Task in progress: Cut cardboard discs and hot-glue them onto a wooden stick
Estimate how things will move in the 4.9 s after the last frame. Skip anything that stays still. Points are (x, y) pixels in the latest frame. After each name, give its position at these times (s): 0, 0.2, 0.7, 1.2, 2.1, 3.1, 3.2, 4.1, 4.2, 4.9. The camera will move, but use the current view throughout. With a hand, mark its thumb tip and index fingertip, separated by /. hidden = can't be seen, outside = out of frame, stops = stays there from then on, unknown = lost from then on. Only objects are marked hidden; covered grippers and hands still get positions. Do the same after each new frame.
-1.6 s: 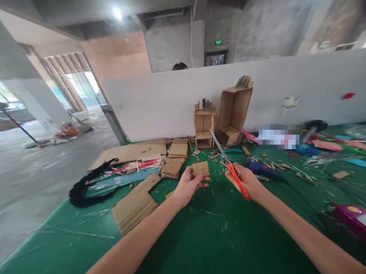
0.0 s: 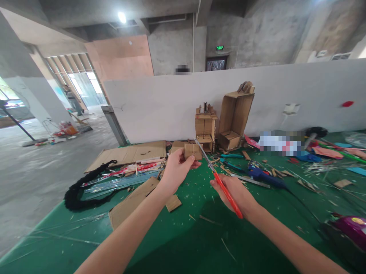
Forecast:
red-handled scissors: (214, 173) (215, 173) (221, 175) (220, 172) (221, 174) (224, 171) (221, 174) (221, 174) stops
small cardboard piece for a disc: (193, 151) (193, 151) (203, 153) (201, 150) (200, 150) (197, 149) (196, 148) (200, 150) stops
left hand: (196, 156)/(197, 155) (196, 156)/(196, 155) (206, 159)/(207, 156) (203, 154)/(204, 152) (203, 154)/(205, 147) (196, 151)/(192, 145) (195, 150)/(192, 144) (201, 153)/(196, 145) (201, 152)/(196, 146) (200, 153)/(196, 149)
right hand: (211, 179)/(219, 191) (211, 179)/(220, 191) (216, 185)/(219, 189) (215, 178)/(223, 190) (216, 183)/(217, 186) (219, 181)/(219, 187) (218, 184)/(217, 185) (217, 183)/(217, 184) (217, 182)/(220, 188) (217, 178)/(223, 189)

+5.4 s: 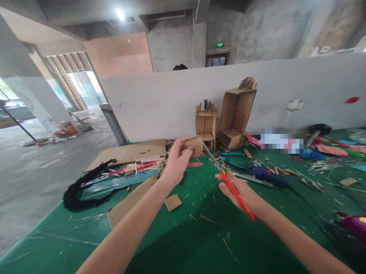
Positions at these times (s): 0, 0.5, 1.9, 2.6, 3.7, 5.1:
small cardboard piece for a disc: (195, 147) (199, 150) (204, 153) (202, 153) (200, 150) (205, 153)
left hand: (194, 147)/(192, 139) (198, 149)/(196, 141) (203, 154)/(202, 145) (200, 152)/(194, 148) (199, 149)/(198, 145) (208, 151)/(203, 156)
right hand: (219, 183)/(218, 182) (218, 182)/(218, 183) (220, 184)/(221, 187) (219, 176)/(228, 186) (219, 184)/(219, 185) (219, 182)/(222, 189)

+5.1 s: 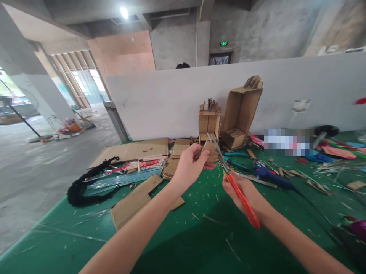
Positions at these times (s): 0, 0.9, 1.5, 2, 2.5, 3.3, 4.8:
small cardboard piece for a disc: (210, 152) (204, 146) (206, 149) (208, 151) (206, 151) (209, 156) (204, 151)
left hand: (212, 150)/(208, 155) (205, 148)/(204, 148) (208, 149)/(205, 153) (212, 151)/(210, 153) (210, 150)/(204, 156) (210, 153)/(206, 155) (207, 148)/(203, 151)

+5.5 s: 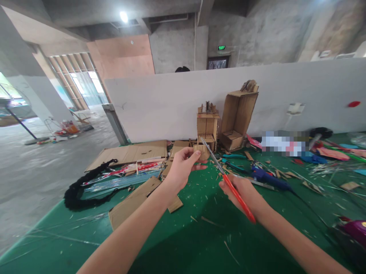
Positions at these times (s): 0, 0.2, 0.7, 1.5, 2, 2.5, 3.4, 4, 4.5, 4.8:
small cardboard piece for a disc: (201, 153) (205, 156) (207, 158) (204, 154) (203, 154) (202, 153) stops
left hand: (204, 150)/(201, 154) (209, 153)/(204, 157) (208, 155)/(205, 159) (206, 152)/(201, 155) (204, 152)/(202, 149) (202, 150)/(199, 148) (197, 149)/(196, 145) (201, 154)/(198, 148) (202, 152)/(199, 147) (204, 152)/(203, 153)
right hand: (219, 181)/(225, 190) (221, 186)/(221, 188) (220, 179)/(227, 189) (219, 183)/(219, 184) (221, 182)/(221, 183) (220, 183)/(222, 188) (222, 180)/(222, 184) (223, 185)/(220, 182) (221, 180)/(230, 187) (221, 184)/(225, 187)

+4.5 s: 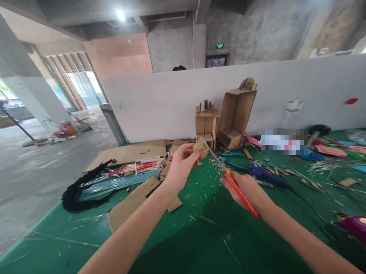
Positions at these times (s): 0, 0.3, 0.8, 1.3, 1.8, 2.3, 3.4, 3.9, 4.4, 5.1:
small cardboard piece for a disc: (200, 151) (200, 151) (203, 153) (202, 154) (207, 157) (201, 155) (199, 153) (200, 157) stops
left hand: (201, 151)/(198, 147) (203, 151)/(202, 152) (205, 153)/(204, 154) (204, 155)/(204, 157) (206, 157)/(208, 158) (202, 153)/(203, 153) (199, 153)/(202, 151) (200, 157)/(203, 154) (202, 157)/(204, 155) (202, 159)/(202, 159)
right hand: (220, 179)/(229, 186) (221, 183)/(224, 187) (220, 179)/(228, 190) (220, 183)/(225, 190) (221, 179)/(232, 190) (222, 186)/(218, 182) (223, 185)/(220, 184) (221, 186)/(221, 185) (222, 188)/(220, 187) (220, 184)/(230, 192)

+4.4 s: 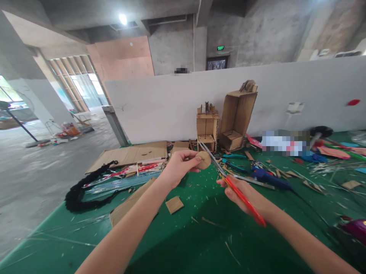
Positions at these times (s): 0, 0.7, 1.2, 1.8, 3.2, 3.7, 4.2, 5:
small cardboard piece for a disc: (203, 160) (201, 161) (197, 155) (197, 154) (199, 160) (203, 163) (203, 163) (193, 155)
left hand: (203, 158)/(205, 157) (203, 160)/(203, 161) (198, 155)/(196, 153) (197, 153)/(196, 151) (201, 158)/(201, 158) (205, 162)/(205, 162) (203, 161)/(204, 161) (201, 158)/(192, 149)
right hand: (223, 190)/(222, 188) (221, 185)/(232, 194) (223, 184)/(223, 185) (223, 184)/(225, 181) (220, 184)/(229, 191) (221, 188)/(228, 191) (221, 182)/(230, 188) (225, 182)/(233, 186)

